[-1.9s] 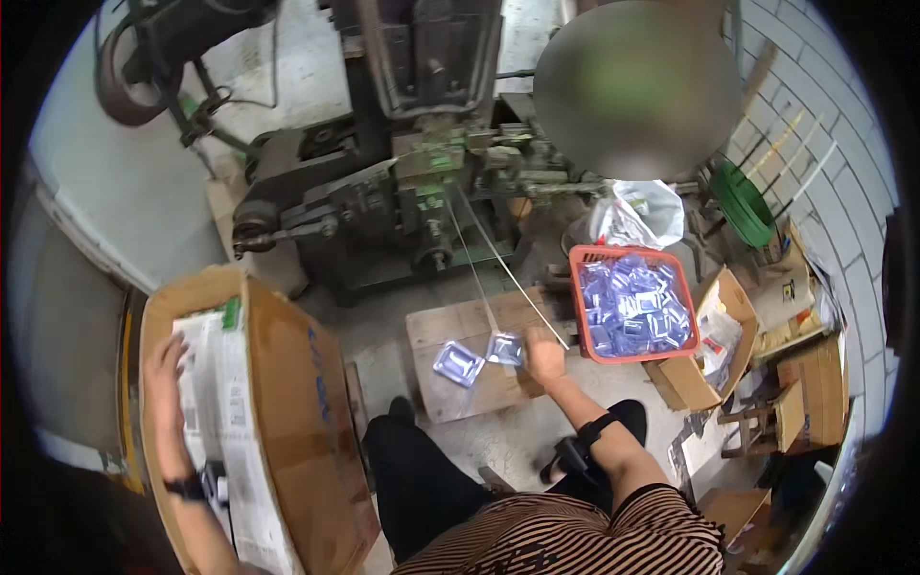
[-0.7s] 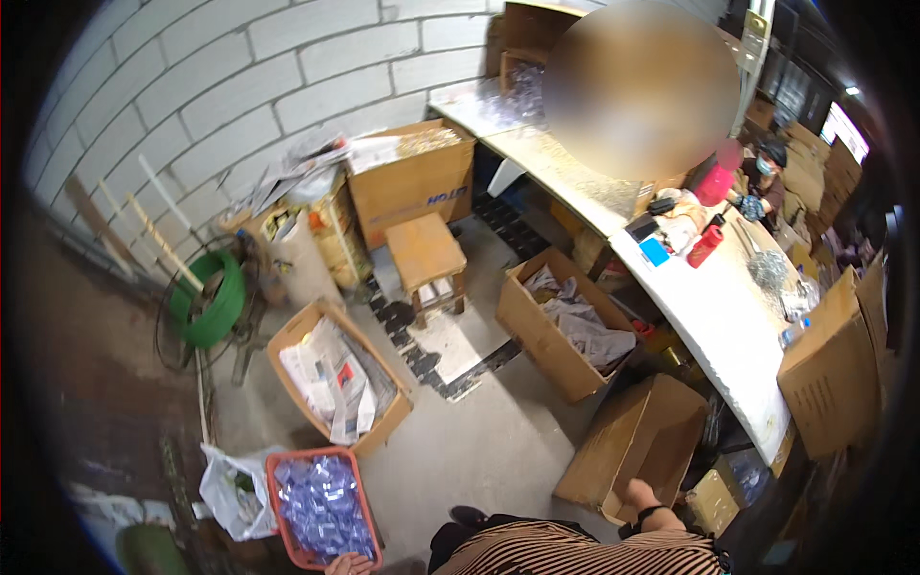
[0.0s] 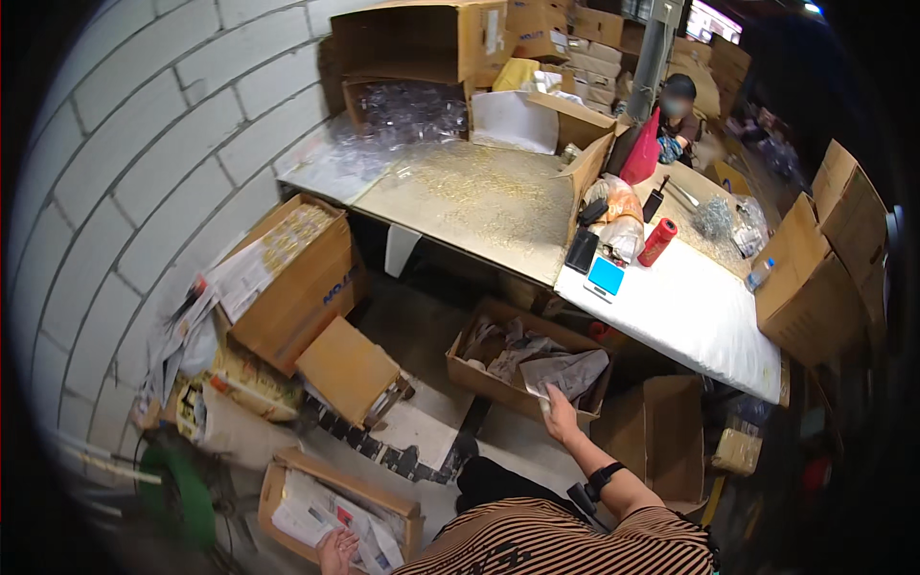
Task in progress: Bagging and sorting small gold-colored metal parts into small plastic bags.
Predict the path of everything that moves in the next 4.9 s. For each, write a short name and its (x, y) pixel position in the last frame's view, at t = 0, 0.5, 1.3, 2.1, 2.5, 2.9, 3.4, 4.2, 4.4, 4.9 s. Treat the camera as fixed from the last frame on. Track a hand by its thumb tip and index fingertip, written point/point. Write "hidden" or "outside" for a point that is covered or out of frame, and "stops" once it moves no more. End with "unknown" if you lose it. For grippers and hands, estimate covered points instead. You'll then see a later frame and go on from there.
small clear plastic pack for gold pins: hidden hidden (380, 197) (369, 209) (345, 276) (375, 286) (390, 299) (395, 302) stops
left hand: (331, 539)/(340, 533) (307, 472)/(312, 472) (372, 206)/(369, 215) (362, 205)/(363, 207) (338, 269)/(341, 267) (372, 275)/(380, 280) (395, 277)/(404, 290) stops
right hand: (541, 401)/(547, 385) (534, 290)/(548, 273) (517, 278)/(535, 265) (507, 243)/(528, 236) (453, 226)/(477, 222) (431, 212)/(448, 206) (427, 213)/(439, 204) (415, 252)/(416, 236) (402, 225)/(415, 211) (406, 259)/(406, 243)

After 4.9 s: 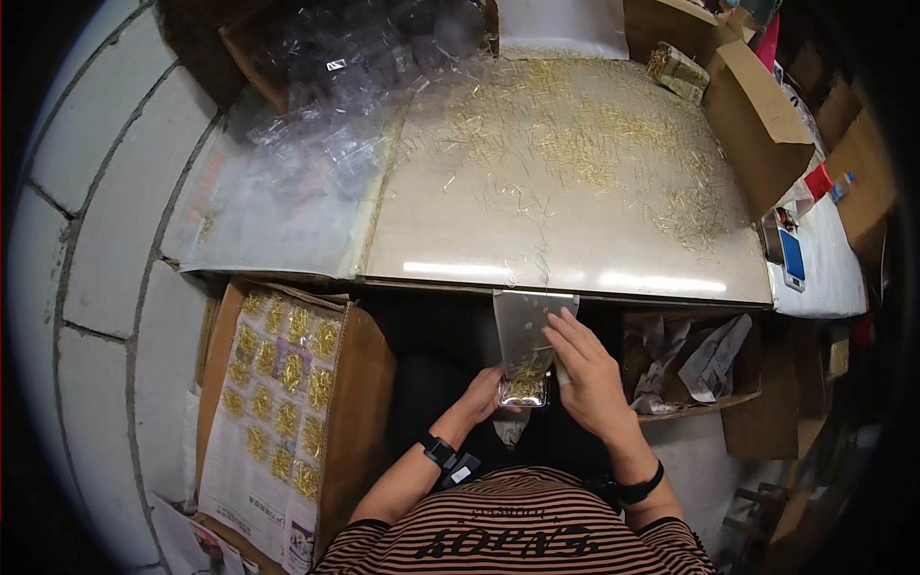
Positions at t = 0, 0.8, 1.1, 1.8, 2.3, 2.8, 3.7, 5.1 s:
small clear plastic pack for gold pins: (523, 390) (504, 408) (496, 406) (511, 402) (519, 395) (512, 387) (495, 388) (516, 392)
left hand: (505, 359)/(526, 370) (488, 378)/(511, 392) (489, 363)/(511, 380) (498, 367)/(519, 364) (505, 376)/(519, 369) (493, 370)/(509, 363) (486, 366)/(498, 364) (499, 361)/(514, 365)
right hand: (564, 360)/(554, 329) (555, 406)/(545, 388) (510, 409)/(500, 374) (530, 402)/(523, 377) (534, 364)/(531, 355) (542, 363)/(542, 366) (513, 388)/(509, 377) (509, 241)/(503, 213)

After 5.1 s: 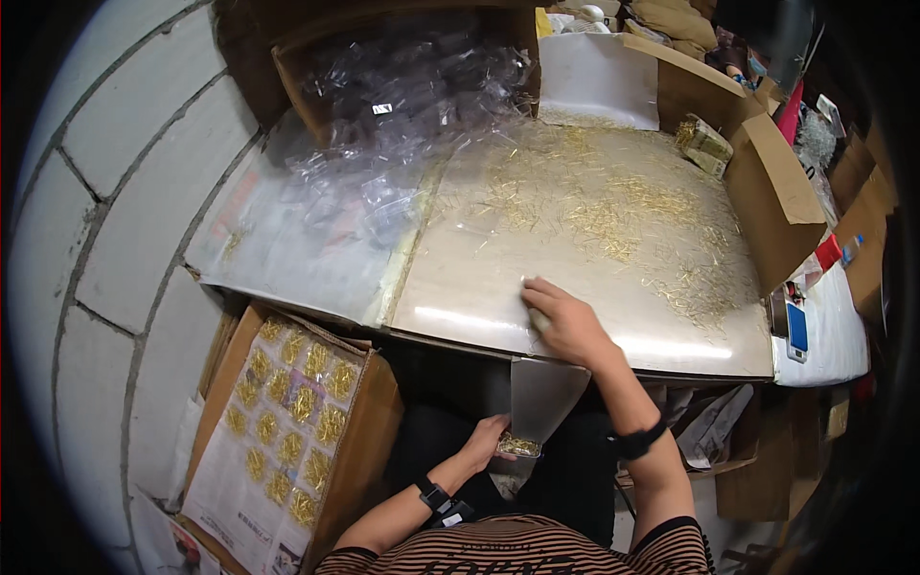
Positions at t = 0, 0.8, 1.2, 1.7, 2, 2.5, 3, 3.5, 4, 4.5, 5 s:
small clear plastic pack for gold pins: (519, 447) (516, 459) (516, 451) (567, 458) (574, 456) (513, 446) (211, 458) (226, 449) (225, 448) (223, 444) (231, 445)
left hand: (506, 416)/(520, 422) (505, 432)/(520, 439) (498, 427)/(511, 428) (550, 439)/(554, 431) (541, 431)/(555, 428) (488, 422)/(502, 417) (206, 455)/(211, 452) (228, 459)/(225, 451) (251, 457)/(256, 444) (238, 450)/(239, 434) (218, 437)/(218, 423)
right hand: (532, 306)/(529, 278) (584, 458)/(575, 439) (549, 452)/(555, 425) (572, 449)/(579, 451) (579, 465)/(586, 433) (536, 475)/(531, 438) (509, 438)/(488, 418) (494, 451)/(479, 438) (503, 459)/(487, 444) (504, 459)/(490, 442) (511, 451)/(489, 427)

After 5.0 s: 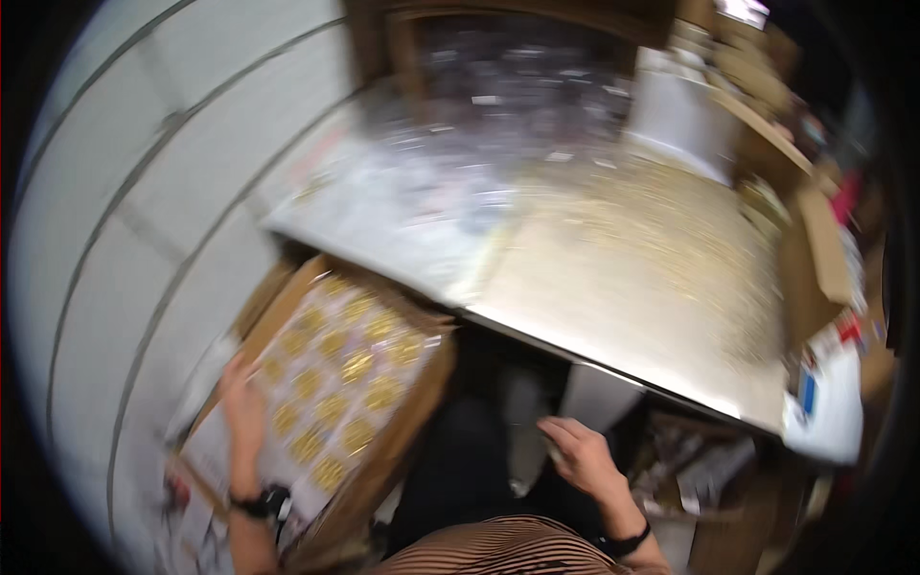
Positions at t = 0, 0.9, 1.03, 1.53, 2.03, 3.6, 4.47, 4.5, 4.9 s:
small clear plastic pack for gold pins: hidden (584, 233) (584, 281) (484, 443) (553, 456) (550, 445) (516, 448) (520, 449) (551, 456)
left hand: (252, 381)/(256, 366) (563, 230)/(553, 232) (583, 259)/(580, 261) (476, 421)/(491, 421) (550, 419)/(565, 431) (541, 423)/(554, 427) (520, 438)/(523, 435) (523, 438)/(527, 435) (544, 423)/(555, 433)
right hand: (556, 452)/(544, 424) (672, 328)/(683, 307) (660, 310)/(678, 291) (647, 314)/(663, 287) (646, 419)/(653, 389) (590, 455)/(612, 416) (629, 329)/(634, 302) (632, 336)/(635, 309) (598, 369)/(616, 336)

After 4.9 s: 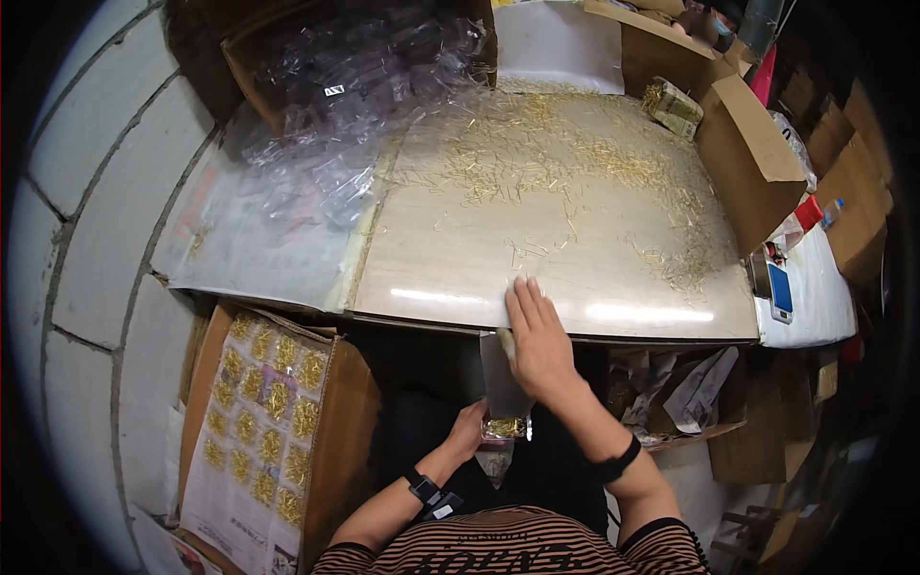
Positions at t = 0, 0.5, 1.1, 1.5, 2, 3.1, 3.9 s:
left hand: (486, 397)/(503, 402) (476, 407)/(498, 421) (472, 393)/(500, 404) (488, 403)/(516, 419) (481, 398)/(509, 410) (487, 405)/(502, 403) (495, 416)/(510, 407)
right hand: (506, 332)/(514, 291) (565, 444)/(554, 420) (499, 465)/(492, 425) (522, 425)/(523, 399) (512, 434)/(503, 423) (536, 413)/(533, 409) (510, 420)/(511, 388)

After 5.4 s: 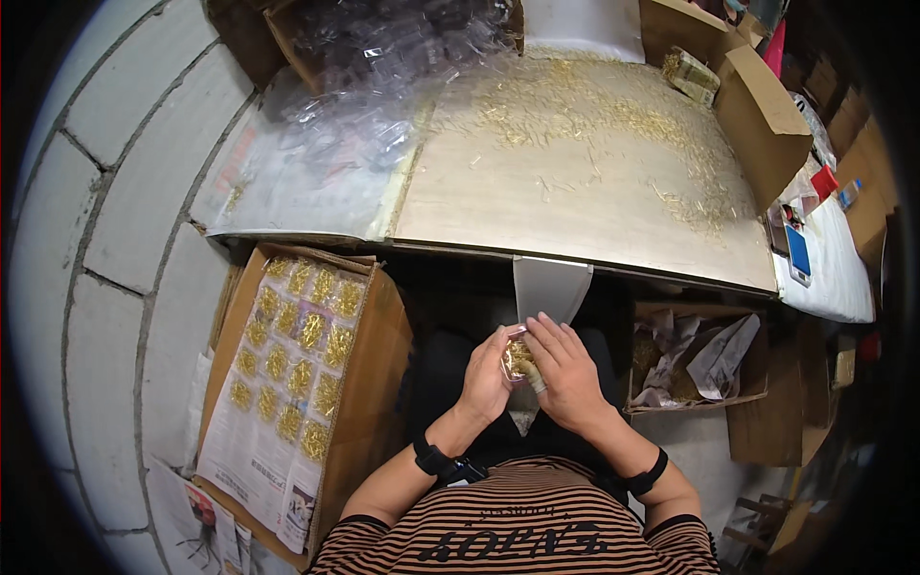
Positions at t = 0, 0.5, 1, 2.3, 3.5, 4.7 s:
small clear plastic pack for gold pins: (520, 358) (507, 371) (502, 359) (317, 476) hidden hidden
small clear plastic pack: hidden hidden hidden hidden (388, 115) (412, 153)
left hand: (499, 328)/(528, 327) (484, 327)/(527, 324) (461, 326)/(508, 321) (294, 473)/(302, 474) (404, 132)/(397, 130) (416, 155)/(404, 153)
right hand: (525, 376)/(528, 337) (497, 361)/(495, 301) (484, 326)/(488, 268) (559, 313)/(546, 275) (589, 208)/(584, 184) (541, 146)/(547, 152)

